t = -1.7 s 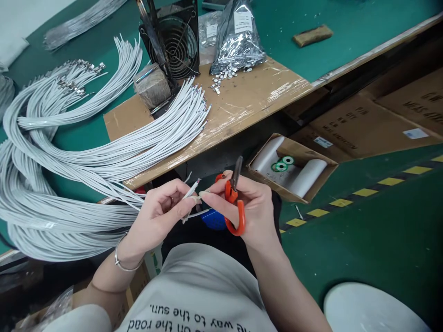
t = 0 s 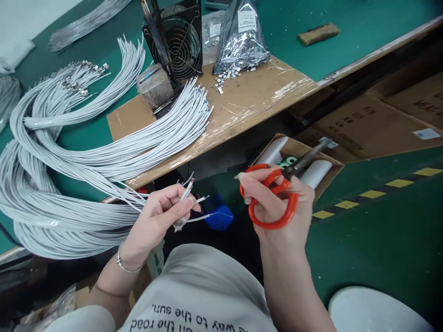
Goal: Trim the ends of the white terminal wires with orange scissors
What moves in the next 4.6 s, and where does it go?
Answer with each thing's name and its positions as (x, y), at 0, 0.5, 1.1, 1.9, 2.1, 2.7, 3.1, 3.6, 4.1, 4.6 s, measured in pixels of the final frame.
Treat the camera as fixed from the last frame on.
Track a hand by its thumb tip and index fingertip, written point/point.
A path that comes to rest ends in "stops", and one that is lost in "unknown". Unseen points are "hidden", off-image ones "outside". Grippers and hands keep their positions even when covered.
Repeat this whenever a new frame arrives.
orange-handled scissors: (282, 183) (240, 203) (241, 204) (239, 217) (226, 213) (226, 213) (226, 214) (226, 213) (240, 216) (258, 192)
left hand: (197, 196)/(197, 210) (199, 196)/(194, 208) (204, 200)/(196, 209) (201, 188)/(201, 194) (200, 190)/(202, 194) (201, 193)/(202, 198) (203, 193)/(205, 197) (203, 193)/(205, 197) (201, 197)/(205, 198) (199, 187)/(201, 198)
right hand: (232, 176)/(237, 184) (208, 198)/(205, 196) (209, 197)/(206, 200) (212, 196)/(224, 212) (216, 204)/(232, 222) (219, 200)/(235, 226) (221, 200)/(235, 225) (221, 201)/(237, 225) (234, 185)/(245, 214) (232, 180)/(235, 197)

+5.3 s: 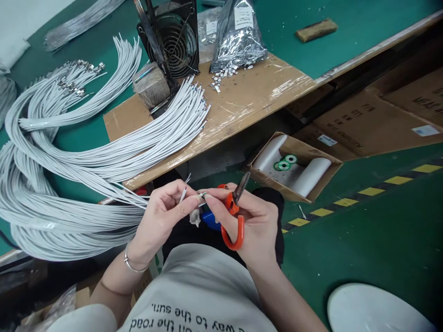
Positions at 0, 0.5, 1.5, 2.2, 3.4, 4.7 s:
orange-handled scissors: (233, 205) (239, 204) (243, 204) (243, 217) (230, 220) (260, 202)
small bunch of white wires: (183, 196) (183, 197) (188, 198) (185, 198) (185, 204) (176, 204)
left hand: (203, 194)/(195, 206) (211, 204)/(196, 209) (202, 193)/(193, 210) (203, 192)/(205, 201) (205, 197)/(205, 210) (200, 198)/(204, 208)
right hand: (205, 195)/(198, 197) (205, 198)/(205, 211) (208, 195)/(205, 204) (214, 204)/(231, 222) (221, 211)/(240, 231) (242, 184)/(248, 221)

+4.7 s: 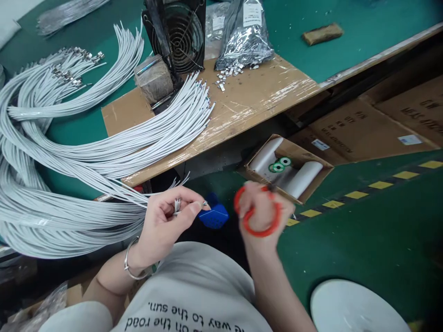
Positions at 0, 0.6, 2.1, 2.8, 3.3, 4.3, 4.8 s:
orange-handled scissors: (262, 203) (226, 219) (226, 223) (226, 219) (227, 223) (329, 196) (229, 216)
small bunch of white wires: (178, 204) (182, 201) (181, 203) (184, 203) (184, 206) (172, 205) (188, 197)
left hand: (203, 198)/(206, 208) (205, 196)/(206, 206) (205, 201)/(206, 209) (207, 200)/(208, 211) (208, 202)/(209, 215) (199, 200)/(201, 211) (205, 188)/(208, 198)
right hand: (244, 185)/(248, 221) (215, 209)/(237, 228) (222, 195)/(235, 221) (215, 210)/(237, 228) (217, 215)/(240, 230) (298, 166)/(302, 204) (222, 208)/(241, 225)

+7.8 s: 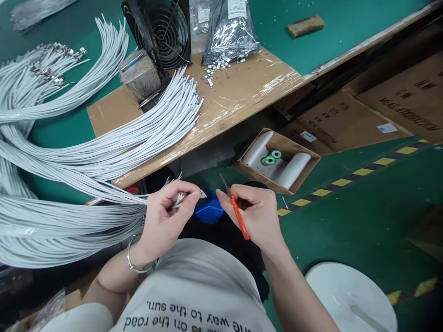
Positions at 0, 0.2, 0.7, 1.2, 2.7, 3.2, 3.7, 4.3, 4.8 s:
orange-handled scissors: (235, 207) (245, 201) (258, 189) (305, 187) (224, 192) (219, 212) (221, 214) (240, 201) (233, 196)
small bunch of white wires: (179, 199) (182, 197) (183, 197) (186, 186) (187, 199) (180, 199) (180, 201) (181, 196) (180, 189)
left hand: (198, 190)/(202, 199) (198, 190)/(197, 199) (199, 193)/(197, 204) (194, 185)/(195, 186) (200, 198)/(197, 204) (194, 192)/(197, 197) (195, 196)/(196, 199) (195, 193)/(193, 196) (190, 189)/(195, 203)
right hand: (212, 193)/(245, 216) (214, 189)/(214, 197) (222, 175)/(226, 194) (268, 169)/(272, 194) (202, 179)/(206, 208) (197, 205)/(222, 216) (205, 207)/(233, 222) (216, 184)/(236, 211) (204, 190)/(202, 190)

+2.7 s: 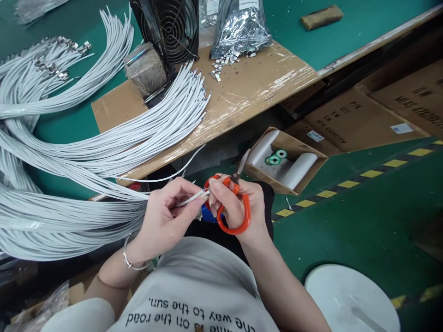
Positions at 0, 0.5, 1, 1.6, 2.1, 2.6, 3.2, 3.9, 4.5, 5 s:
orange-handled scissors: (232, 191) (225, 211) (227, 214) (247, 200) (241, 195) (234, 195) (234, 197) (242, 193) (256, 185) (228, 215)
small bunch of white wires: (193, 197) (185, 197) (186, 200) (187, 195) (186, 187) (188, 191) (189, 193) (196, 189) (196, 193) (199, 194)
left hand: (206, 197)/(203, 202) (200, 190)/(203, 196) (201, 195)/(202, 197) (201, 192)/(198, 194) (196, 188)/(200, 201) (198, 192)/(201, 205) (201, 193)/(203, 204) (198, 189)/(198, 198) (199, 192)/(200, 199) (202, 194)/(204, 198)
right hand: (209, 177)/(212, 207) (202, 203)/(228, 215) (210, 205)/(239, 222) (222, 182)/(243, 210) (210, 189)/(208, 188) (202, 189)/(202, 197) (211, 184)/(210, 193) (209, 187)/(208, 184) (226, 171)/(237, 200) (202, 209)/(237, 221)

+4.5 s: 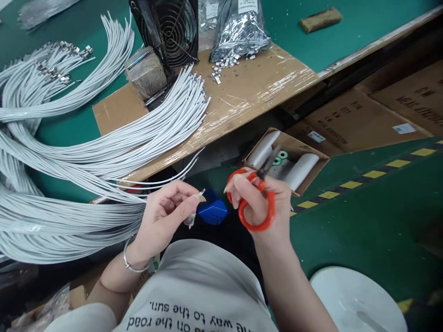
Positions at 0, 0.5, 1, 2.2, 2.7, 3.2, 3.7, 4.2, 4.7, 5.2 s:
orange-handled scissors: (257, 188) (229, 218) (230, 219) (224, 215) (224, 215) (225, 213) (216, 215) (222, 214) (334, 184) (263, 196)
small bunch of white wires: (197, 196) (200, 197) (200, 198) (196, 194) (201, 197) (205, 194) (194, 197) (199, 197) (181, 210) (191, 186)
left hand: (200, 195)/(201, 202) (203, 197)/(205, 201) (204, 198)/(205, 202) (198, 193)/(199, 200) (202, 199)/(206, 203) (203, 197)/(208, 200) (203, 193)/(196, 207) (202, 195)/(203, 206) (190, 201)/(190, 211) (195, 185)/(196, 193)
right hand: (227, 174)/(238, 203) (203, 212)/(239, 224) (207, 207)/(245, 225) (209, 206)/(233, 219) (212, 207)/(235, 221) (217, 207)/(240, 220) (212, 206)/(232, 219) (216, 206)/(237, 219) (273, 171)/(294, 202) (238, 180)/(252, 207)

